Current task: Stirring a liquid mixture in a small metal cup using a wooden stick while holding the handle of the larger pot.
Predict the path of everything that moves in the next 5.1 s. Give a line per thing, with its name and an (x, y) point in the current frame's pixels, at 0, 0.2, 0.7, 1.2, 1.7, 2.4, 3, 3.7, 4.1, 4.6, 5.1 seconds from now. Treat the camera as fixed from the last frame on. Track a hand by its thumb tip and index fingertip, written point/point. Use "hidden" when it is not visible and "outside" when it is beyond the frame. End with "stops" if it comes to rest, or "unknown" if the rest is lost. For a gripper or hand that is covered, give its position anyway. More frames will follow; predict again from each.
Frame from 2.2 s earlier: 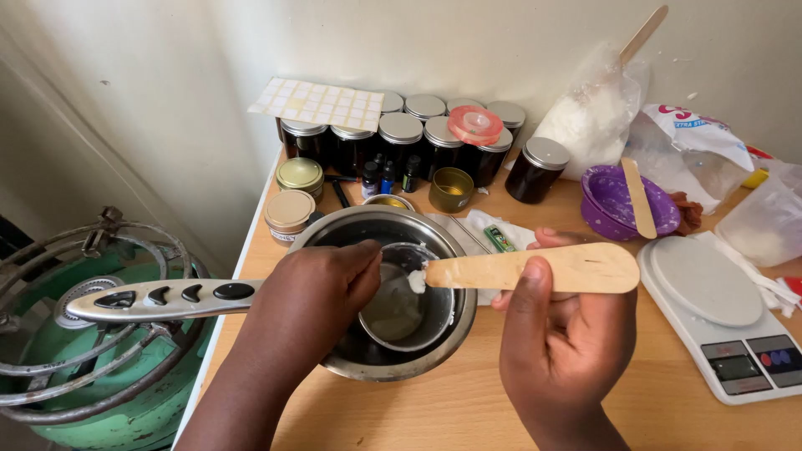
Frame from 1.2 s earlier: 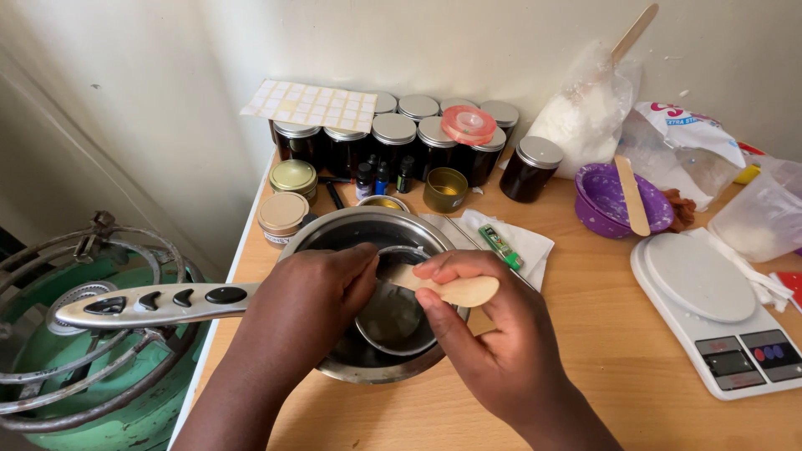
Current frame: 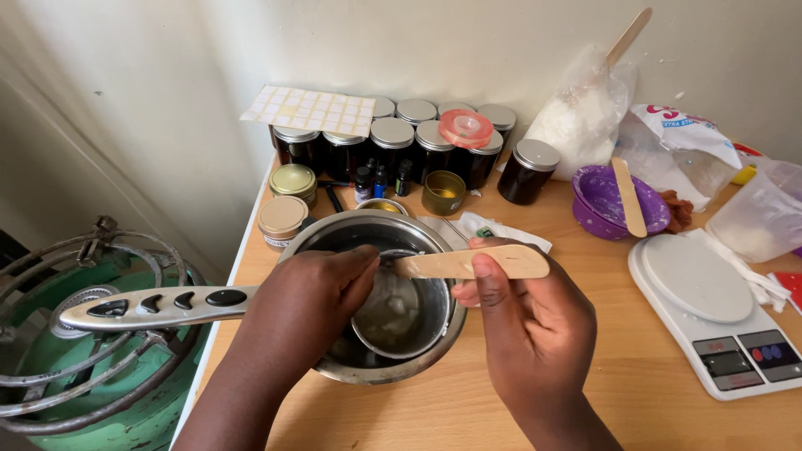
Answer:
flat wooden stirring stick: (471, 264) (441, 279) (448, 289) (469, 274) (436, 295) (429, 283) (440, 274) (441, 277) (442, 282) (445, 275) (426, 284)
left hand: (375, 267)/(349, 289) (374, 266)/(350, 287) (372, 265)/(348, 288) (370, 265)/(349, 286) (368, 267)/(344, 288) (351, 270)/(332, 287) (352, 270)/(332, 285) (355, 270)/(336, 286) (357, 269)/(336, 287) (354, 271)/(334, 287) (363, 270)/(342, 288)
right hand: (483, 266)/(476, 255) (445, 290)/(429, 271) (460, 281)/(450, 275) (480, 271)/(479, 262) (441, 295)/(431, 283) (446, 291)/(434, 265) (459, 282)/(445, 261) (455, 287)/(444, 266) (454, 287)/(444, 266) (457, 285)/(445, 265) (438, 292)/(426, 270)

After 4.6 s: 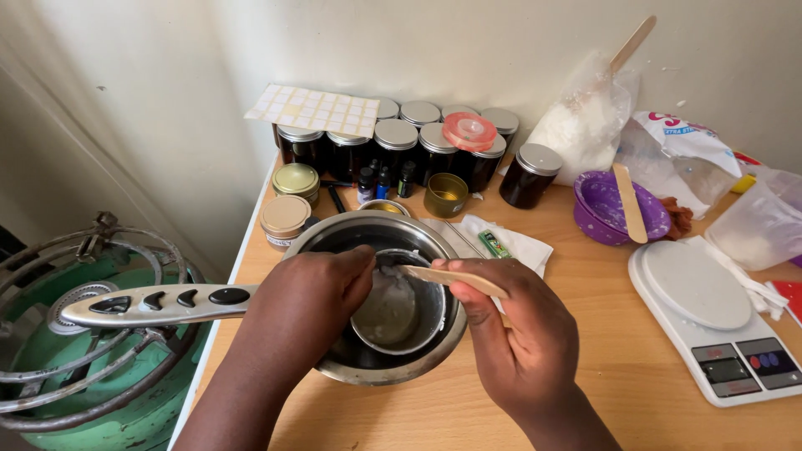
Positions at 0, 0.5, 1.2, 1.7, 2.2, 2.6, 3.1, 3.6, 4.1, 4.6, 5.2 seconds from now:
flat wooden stirring stick: (451, 278) (432, 287) (453, 275) (438, 283) (445, 286) (453, 283) (448, 277) (483, 281) (545, 245) (531, 252) (518, 249)
left hand: (357, 273)/(337, 288) (367, 272)/(345, 289) (365, 273)/(343, 289) (366, 272)/(344, 290) (366, 272)/(345, 288) (368, 272)/(343, 290) (365, 274)/(342, 291) (363, 273)/(343, 289) (366, 274)/(347, 289) (366, 272)/(344, 290) (376, 276)/(357, 290)
right hand: (463, 289)/(451, 268) (444, 295)/(432, 273) (465, 286)/(455, 264) (449, 292)/(439, 267) (455, 297)/(442, 275) (466, 292)/(456, 272) (456, 285)/(448, 262) (507, 294)/(504, 271) (596, 225)/(595, 221) (615, 239)/(588, 235) (579, 232)/(564, 224)

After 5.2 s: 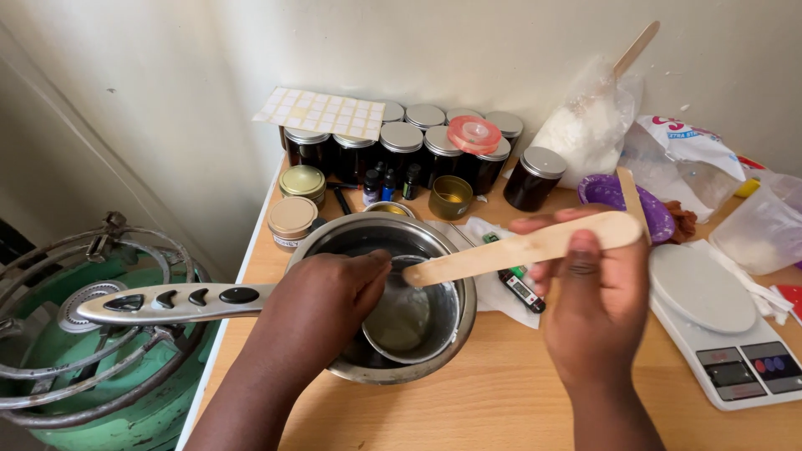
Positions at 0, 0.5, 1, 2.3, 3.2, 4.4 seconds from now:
flat wooden stirring stick: (523, 251) (578, 302) (527, 324) (452, 279) (468, 285) (458, 290)
left hand: (381, 276)/(363, 290) (368, 271)/(348, 289) (365, 271)/(347, 291) (377, 270)/(356, 291) (372, 274)/(351, 290) (370, 275)/(354, 290)
right hand: (584, 235)/(568, 226) (645, 289)/(669, 255) (550, 312)/(599, 287) (484, 285)/(459, 267) (478, 297)/(481, 267) (475, 293)/(456, 271)

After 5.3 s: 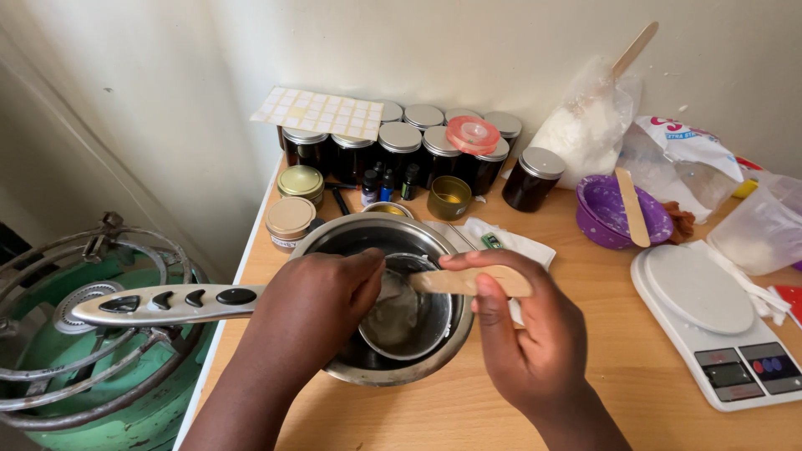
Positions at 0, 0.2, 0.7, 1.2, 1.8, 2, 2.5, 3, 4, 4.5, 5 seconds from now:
flat wooden stirring stick: (470, 282) (455, 300) (464, 291) (520, 293) (509, 296) (508, 291) (501, 273) (504, 290) (477, 272) (480, 276) (534, 245)
right hand: (486, 282)/(469, 260) (469, 295)/(448, 274) (480, 298)/(460, 277) (558, 283)/(558, 267) (536, 291)/(550, 268) (534, 282)/(545, 262) (531, 273)/(537, 247) (539, 273)/(548, 252) (498, 271)/(500, 252) (518, 243)/(516, 247) (588, 224)/(590, 232)

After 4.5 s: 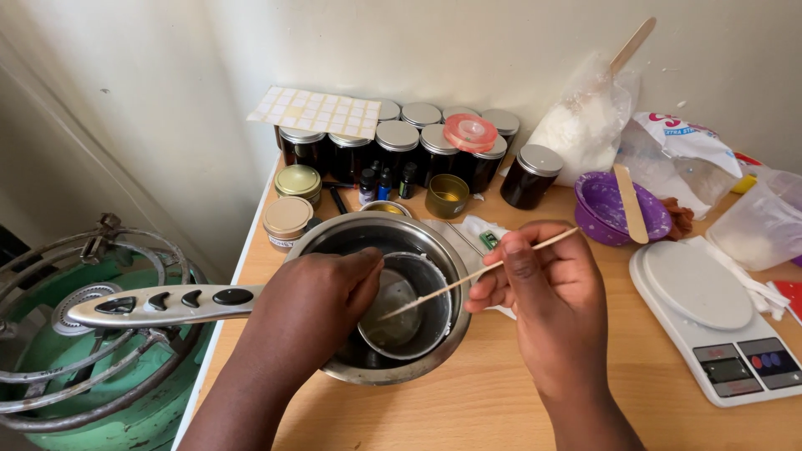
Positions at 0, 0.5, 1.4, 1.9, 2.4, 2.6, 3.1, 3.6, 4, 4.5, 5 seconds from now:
flat wooden stirring stick: (476, 274) (530, 244) (549, 319) (536, 297) (509, 286) (484, 276) (459, 277) (493, 280) (478, 285) (462, 288) (471, 283)
right hand: (514, 242)/(512, 245) (583, 222)/(586, 230) (588, 306)/(618, 285) (572, 292)/(602, 268) (538, 285)/(546, 258) (513, 282)/(509, 260) (478, 284)/(460, 266) (531, 292)/(523, 269) (509, 288)/(489, 271) (477, 285)/(458, 242) (499, 282)/(486, 259)

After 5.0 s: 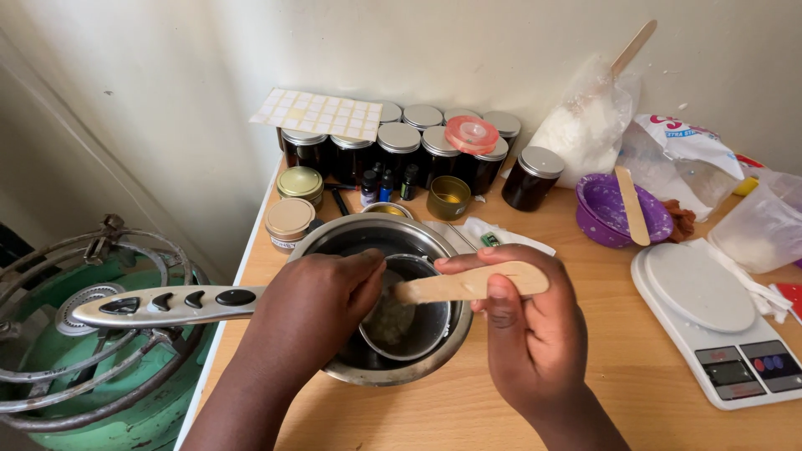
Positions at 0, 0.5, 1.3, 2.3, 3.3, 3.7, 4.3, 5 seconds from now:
flat wooden stirring stick: (471, 284) (444, 308) (453, 295) (467, 290) (478, 288) (441, 284) (458, 277) (448, 295)
small metal cup: (406, 307) (405, 308) (405, 305) (398, 303) (394, 294) (396, 297) stops
left hand: (380, 270)/(355, 291) (366, 277)/(348, 294) (374, 269)/(352, 290) (370, 270)/(349, 288) (356, 265)/(335, 288) (356, 271)/(342, 292) stops
right hand: (499, 283)/(487, 260) (461, 304)/(437, 282) (461, 302)/(445, 272) (487, 293)/(473, 264) (502, 290)/(491, 261) (477, 276)/(462, 246) (475, 284)/(461, 254) (470, 296)/(450, 267)

